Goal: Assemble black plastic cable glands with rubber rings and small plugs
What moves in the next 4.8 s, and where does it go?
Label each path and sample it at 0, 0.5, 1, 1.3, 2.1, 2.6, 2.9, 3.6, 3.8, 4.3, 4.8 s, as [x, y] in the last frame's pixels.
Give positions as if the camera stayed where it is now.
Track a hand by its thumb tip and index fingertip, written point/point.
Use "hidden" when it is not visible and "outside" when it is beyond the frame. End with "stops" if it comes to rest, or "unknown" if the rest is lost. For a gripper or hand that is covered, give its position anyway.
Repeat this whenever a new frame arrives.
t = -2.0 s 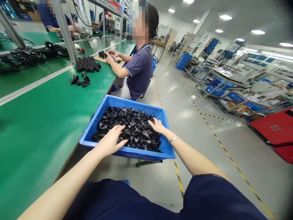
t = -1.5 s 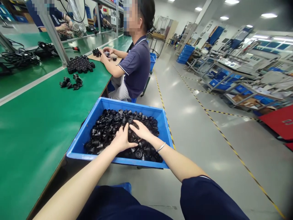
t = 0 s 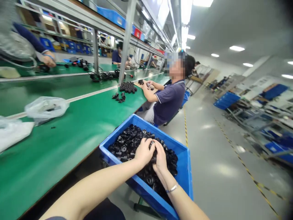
handful of black plastic gland housings: [153, 153] [68, 148] outside outside outside stops
left hand: [155, 145]/[154, 141] [65, 145]/[69, 135] outside outside outside outside outside outside outside outside outside
right hand: [157, 145]/[154, 141] [73, 141]/[74, 135] outside outside [8, 131]/[10, 133] [7, 136]/[5, 135] unknown

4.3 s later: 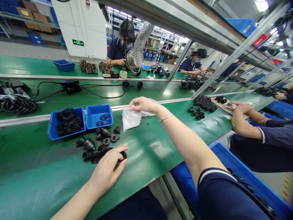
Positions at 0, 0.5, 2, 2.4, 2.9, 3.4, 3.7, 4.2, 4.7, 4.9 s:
black plastic gland housing: [122, 155] [128, 160] [126, 167] [128, 166] stops
pinch of small white plugs: [131, 107] [133, 134] stops
pinch of small black rubber rings: hidden hidden hidden hidden hidden hidden hidden [153, 118] [151, 125] [152, 126]
clear plastic bag of black rings: [149, 107] [149, 107] [149, 107] [149, 107] [147, 108] [145, 109] [145, 109] [147, 109] [153, 113] [149, 110]
left hand: [124, 160]/[123, 164] [127, 153]/[130, 159] [128, 155]/[133, 164] [130, 156]/[134, 163] stops
right hand: [132, 110]/[131, 110] [134, 135]/[132, 135] [128, 143]/[125, 141] [154, 111]/[152, 113] unknown

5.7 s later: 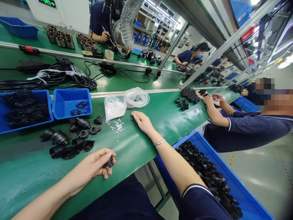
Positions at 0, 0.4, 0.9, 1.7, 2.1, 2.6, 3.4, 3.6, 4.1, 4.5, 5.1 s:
black plastic gland housing: [108, 162] [108, 156] [98, 151] [100, 156] [100, 157] [101, 155] [107, 153] [108, 152] [109, 152] [110, 150] [106, 150]
left hand: [112, 152]/[116, 158] [109, 149]/[115, 150] [99, 143]/[108, 148] [110, 161]/[112, 150] [110, 160]/[112, 151] [109, 161]/[112, 150] [110, 159]/[114, 145] [109, 160]/[115, 146] [111, 158]/[113, 145] stops
right hand: [135, 116]/[131, 115] [128, 136]/[126, 136] [119, 140]/[118, 141] [124, 143]/[121, 143] [126, 143]/[123, 144] [125, 144]/[124, 146] [115, 157]/[111, 154] [115, 158]/[110, 153] [124, 144]/[121, 142] [136, 126]/[136, 126] [113, 151]/[111, 151]

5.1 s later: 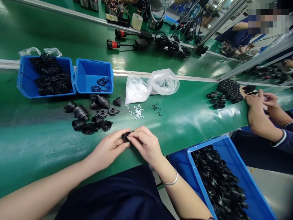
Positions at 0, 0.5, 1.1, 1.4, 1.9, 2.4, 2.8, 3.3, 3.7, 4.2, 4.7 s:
black plastic gland housing: [127, 137] [125, 137] [124, 138] [123, 138] [128, 144] [144, 143] [212, 110] hidden hidden hidden hidden
black plastic gland housing: hidden hidden hidden hidden hidden hidden hidden [121, 132] [120, 131] [123, 142] [124, 141]
left hand: [129, 143]/[131, 131] [126, 143]/[131, 130] [126, 143]/[132, 131] [127, 144]/[131, 131] [129, 143]/[134, 136] [132, 148]/[135, 131] [110, 132]/[112, 121] [119, 126]/[128, 129] [119, 127]/[126, 130] [131, 148]/[130, 137] [127, 147]/[130, 136]
right hand: [132, 138]/[129, 138] [132, 147]/[126, 137] [132, 150]/[125, 137] [134, 149]/[127, 136] [128, 151]/[125, 137] [142, 144]/[142, 134] [182, 119]/[186, 115] [148, 118]/[144, 119] [147, 119]/[144, 120] [147, 118]/[145, 119] [130, 144]/[126, 145]

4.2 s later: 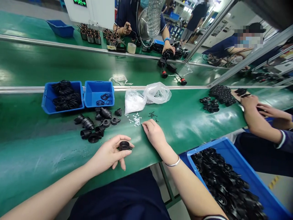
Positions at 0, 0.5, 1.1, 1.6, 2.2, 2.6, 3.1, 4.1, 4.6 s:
black plastic gland housing: [125, 146] [126, 146] [126, 145] [125, 144] [124, 143] [126, 144] [127, 144] [128, 145] [130, 153]
left hand: [131, 150]/[131, 141] [128, 151]/[131, 141] [125, 148]/[130, 136] [127, 147]/[130, 134] [127, 147]/[128, 134] [129, 146]/[130, 136] [131, 148]/[132, 140] [128, 150]/[132, 140] [127, 146]/[133, 141]
right hand: [145, 125]/[143, 126] [130, 148]/[127, 149] [130, 146]/[127, 147] [130, 144]/[126, 144] [129, 142]/[127, 146] [162, 123]/[160, 121] [146, 134]/[145, 135] [133, 154]/[125, 144] [129, 156]/[123, 143]

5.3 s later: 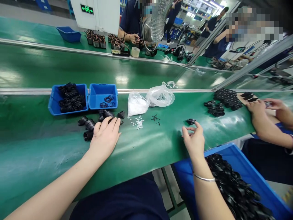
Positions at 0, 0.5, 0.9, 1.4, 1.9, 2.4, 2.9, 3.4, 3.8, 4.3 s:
black plastic gland housing: [190, 122] [202, 114] stops
left hand: [119, 131]/[121, 120] [129, 147]/[135, 137] [130, 147]/[134, 140] [124, 135]/[130, 133] [128, 148]/[132, 135] [128, 148]/[133, 135] [132, 145]/[135, 136] [134, 145]/[136, 137] [133, 147]/[135, 137] [131, 146]/[134, 137]
right hand: [182, 128]/[191, 122] [145, 126]/[146, 129] [146, 128]/[145, 129] [141, 136]/[140, 139] [132, 145]/[129, 143] [133, 147]/[128, 145] [161, 128]/[159, 127] [157, 130]/[155, 132] [133, 143]/[130, 143] [134, 153]/[128, 142]

